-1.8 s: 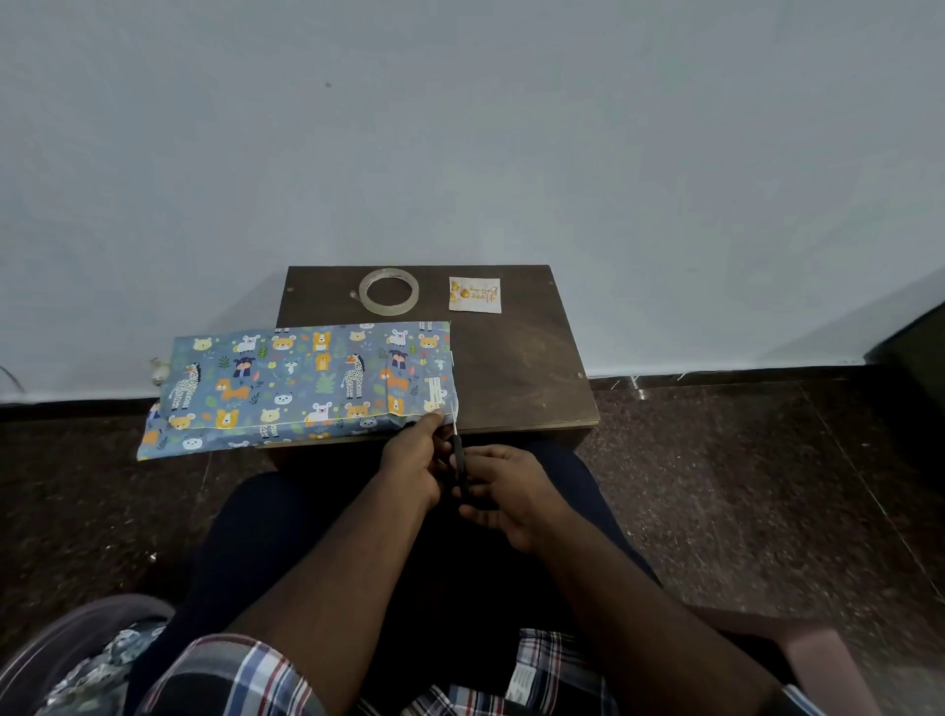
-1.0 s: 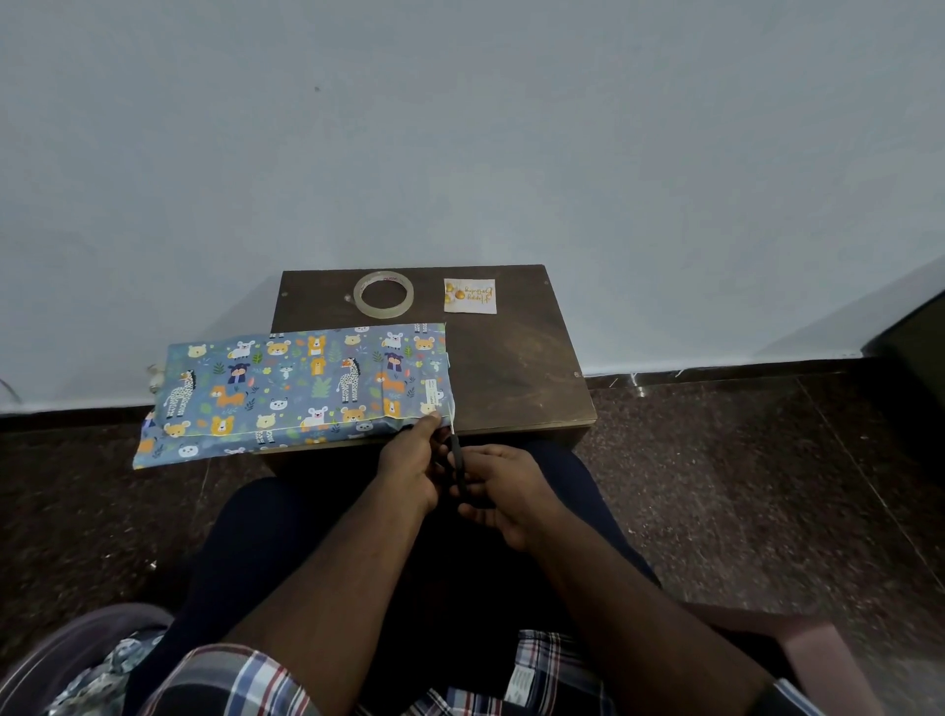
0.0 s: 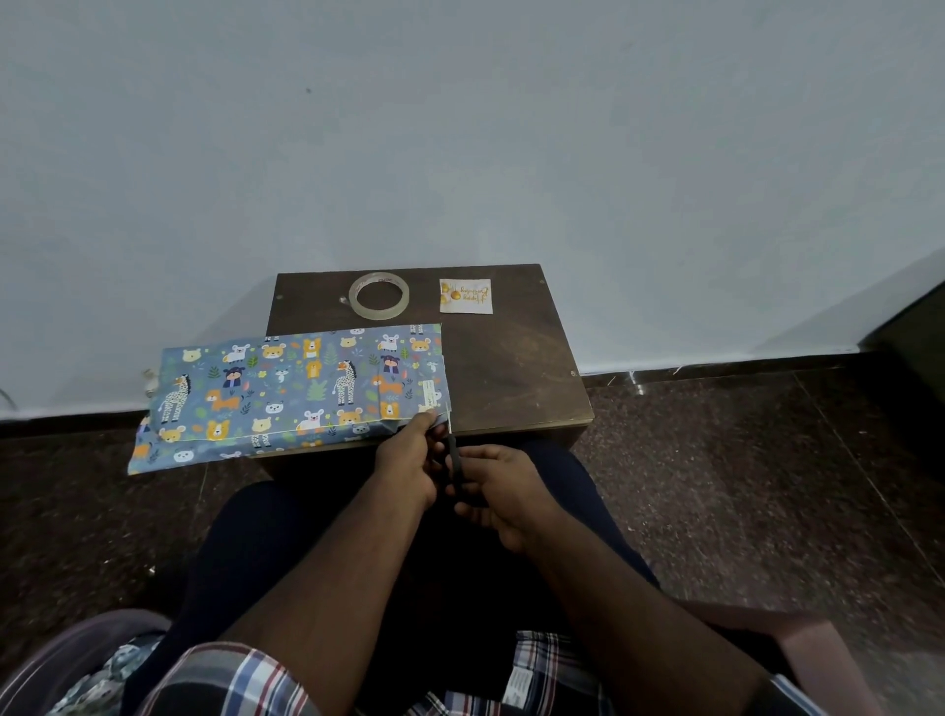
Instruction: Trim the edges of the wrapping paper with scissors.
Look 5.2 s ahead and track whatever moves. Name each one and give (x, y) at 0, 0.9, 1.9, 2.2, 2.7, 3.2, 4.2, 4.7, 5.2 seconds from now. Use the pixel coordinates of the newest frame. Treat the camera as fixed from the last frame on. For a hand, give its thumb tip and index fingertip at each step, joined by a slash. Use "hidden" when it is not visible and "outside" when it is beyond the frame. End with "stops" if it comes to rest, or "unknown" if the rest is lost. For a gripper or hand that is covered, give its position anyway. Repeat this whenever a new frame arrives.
black and red scissors: (453, 455) (452, 447) (451, 438) (452, 438) (452, 435) (451, 432) (452, 425) (451, 421) (450, 417)
right hand: (448, 460)/(440, 458) (446, 453)/(435, 453) (450, 444)/(437, 443) (451, 446)/(436, 442) (447, 443)/(433, 439) (450, 440)/(436, 437) (450, 436)/(438, 431) (449, 431)/(438, 427) (450, 428)/(440, 421)

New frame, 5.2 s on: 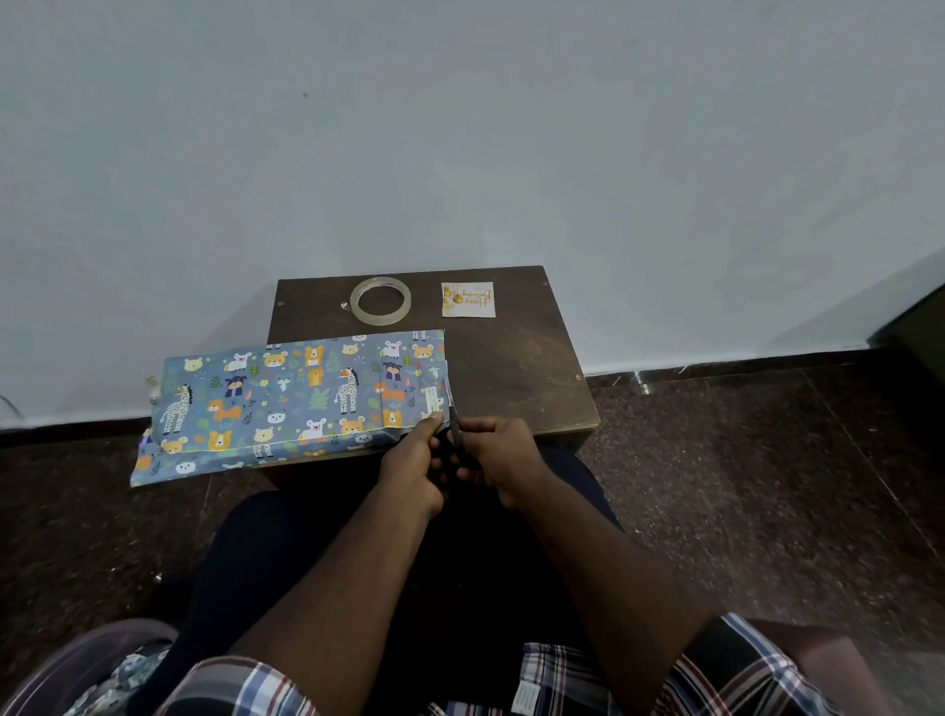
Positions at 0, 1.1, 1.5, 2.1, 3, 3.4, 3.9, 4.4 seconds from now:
black and red scissors: (453, 425) (452, 417) (453, 412) (453, 405) (452, 398) stops
right hand: (454, 437)/(443, 430) (454, 429)/(445, 422) (453, 420)/(447, 417) (454, 416)/(447, 412) (454, 410)/(450, 402) (451, 409)/(448, 402) (452, 407)/(447, 400) (459, 404)/(453, 398)

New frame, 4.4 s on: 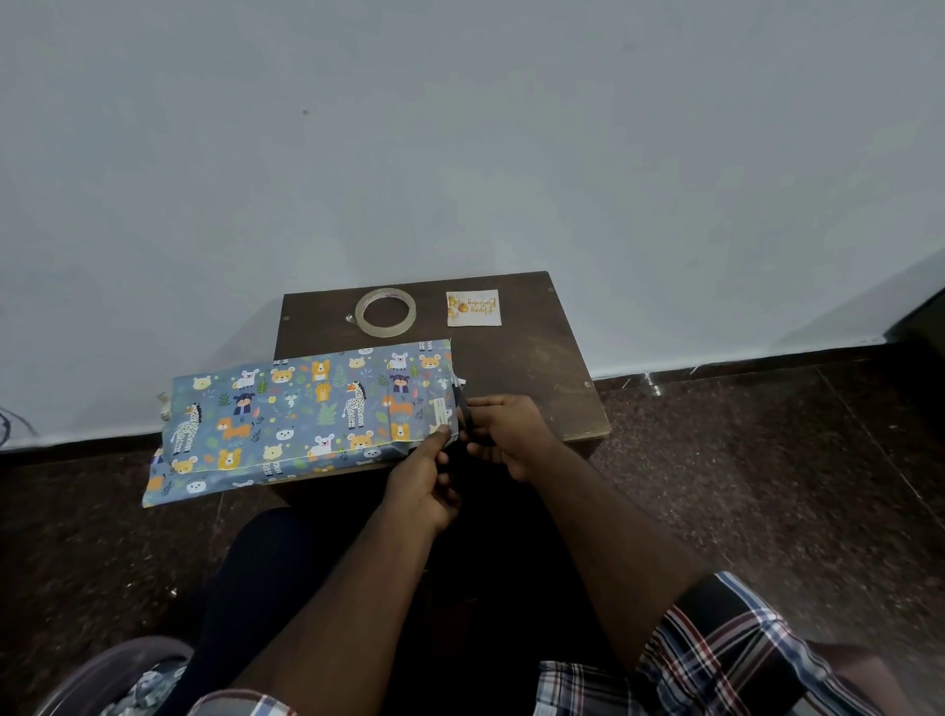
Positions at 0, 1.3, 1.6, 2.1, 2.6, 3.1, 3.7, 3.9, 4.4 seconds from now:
black and red scissors: (461, 404) (459, 394) (460, 394) (459, 396) (458, 394) (456, 392) (457, 386) stops
right hand: (467, 415)/(461, 408) (462, 405)/(455, 401) (463, 404)/(454, 405) (461, 406)/(455, 405) (460, 404)/(454, 402) (455, 398)/(451, 399) (459, 391)/(452, 390) (458, 391)/(452, 387) (459, 385)/(454, 382)

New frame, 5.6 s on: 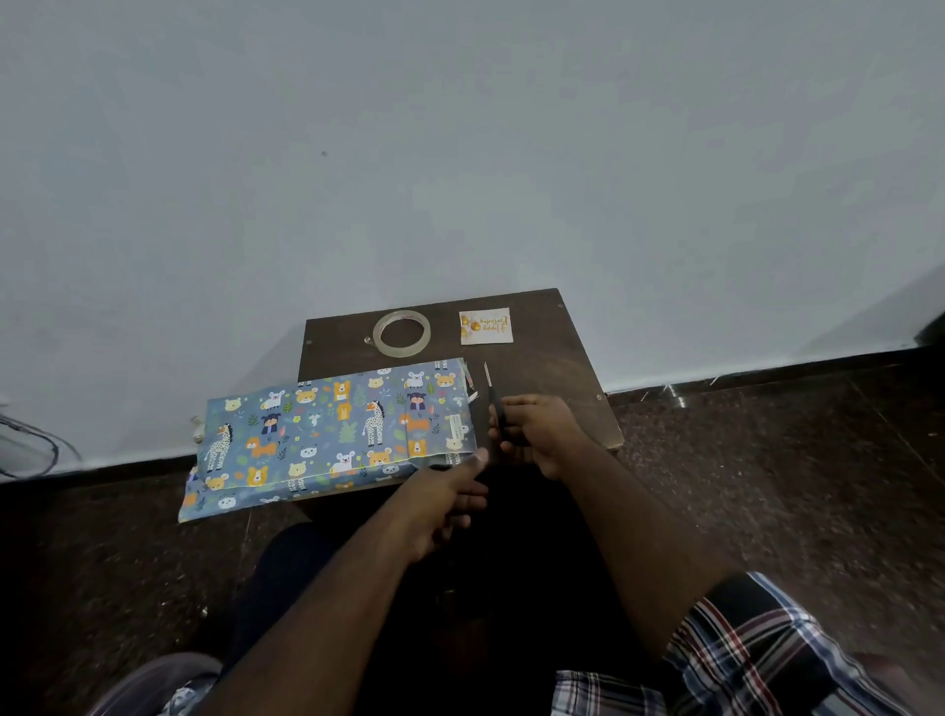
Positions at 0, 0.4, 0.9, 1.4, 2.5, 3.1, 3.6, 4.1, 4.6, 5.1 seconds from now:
package wrapped in blue animal-print paper: (335, 434) (332, 435) (333, 434) (343, 433) (334, 378) (330, 410) (333, 431) (333, 439) stops
black and red scissors: (495, 404) (486, 425) (489, 419) (480, 402) (400, 382) (518, 415) (525, 437) stops
left hand: (486, 451)/(488, 491) (472, 445)/(464, 413) (399, 400)/(398, 356) (380, 423)/(384, 377) (374, 360)/(382, 331) (411, 408)/(433, 351) (417, 424)/(449, 370) (419, 436)/(451, 389) (428, 432)/(454, 382) (429, 438)/(470, 390)
right hand: (494, 412)/(492, 411) (490, 440)/(485, 435) (488, 427)/(483, 426) (480, 412)/(475, 411) (398, 407)/(400, 384) (515, 424)/(507, 416) (520, 441)/(514, 441) (521, 439)/(517, 442) (527, 447)/(519, 447) (527, 449)/(520, 448)

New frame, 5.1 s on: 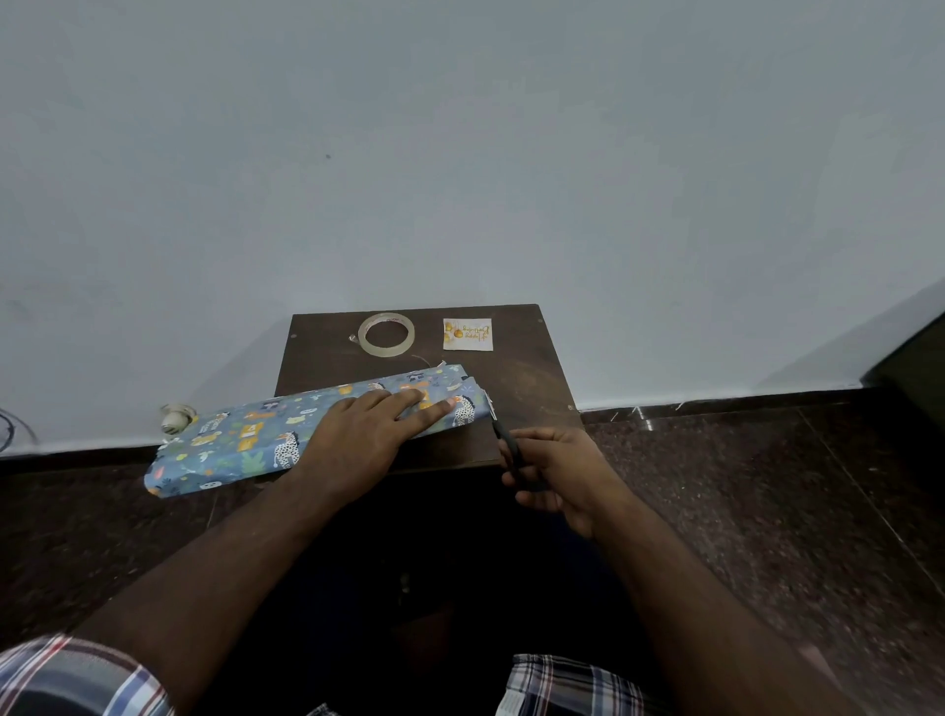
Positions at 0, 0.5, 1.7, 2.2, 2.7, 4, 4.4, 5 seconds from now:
package wrapped in blue animal-print paper: (317, 427) (316, 427) (317, 427) (317, 426) (318, 427) (317, 428) (316, 427) (309, 407)
black and red scissors: (503, 434) (504, 436) (503, 422) (505, 405) (509, 414) (501, 413) (501, 406) (515, 392)
left hand: (407, 432)/(450, 387) (415, 436)/(449, 390) (412, 441)/(445, 393) (395, 441)/(425, 396) (404, 441)/(440, 392) (408, 440)/(442, 394) (407, 442)/(442, 395) (391, 410)/(406, 372)
right hand: (499, 444)/(493, 444) (503, 447)/(494, 445) (505, 441)/(494, 432) (504, 425)/(498, 420) (505, 428)/(502, 437) (499, 434)/(489, 427) (494, 423)/(492, 434) (510, 415)/(510, 425)

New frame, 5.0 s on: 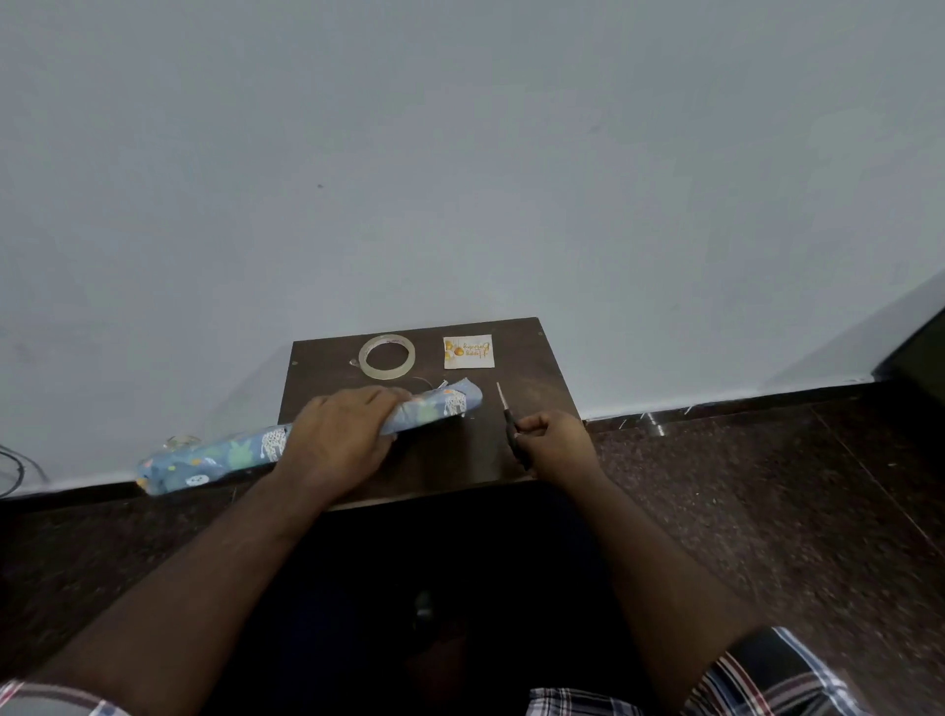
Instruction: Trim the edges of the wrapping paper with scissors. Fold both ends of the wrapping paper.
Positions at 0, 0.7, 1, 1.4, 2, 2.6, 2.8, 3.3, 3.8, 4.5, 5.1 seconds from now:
package wrapped in blue animal-print paper: (310, 437) (302, 404) (302, 405) (300, 405) (300, 410) (317, 493) (317, 494) (315, 494) (316, 493) (313, 478) (318, 479)
black and red scissors: (511, 422) (489, 387) stops
white strip of wrapping paper: hidden hidden hidden hidden hidden hidden hidden hidden hidden (509, 405) (513, 357)
left hand: (393, 435)/(406, 396) (375, 389)/(390, 347) (375, 385)/(390, 343) (374, 388)/(389, 345) (379, 394)/(391, 352) (386, 540)/(411, 471) (385, 544)/(410, 472) (386, 543)/(407, 472) (390, 541)/(406, 470) (387, 501)/(398, 440) (392, 505)/(396, 456)
right hand: (513, 433)/(514, 444) (507, 409)/(511, 416) (457, 414)/(461, 382) (472, 397)/(471, 393) (477, 379)/(482, 354) (471, 423)/(471, 425) (469, 429)/(475, 417) (476, 452)/(480, 439) (472, 453)/(481, 453) (481, 430)/(485, 418) (491, 377)/(492, 369)

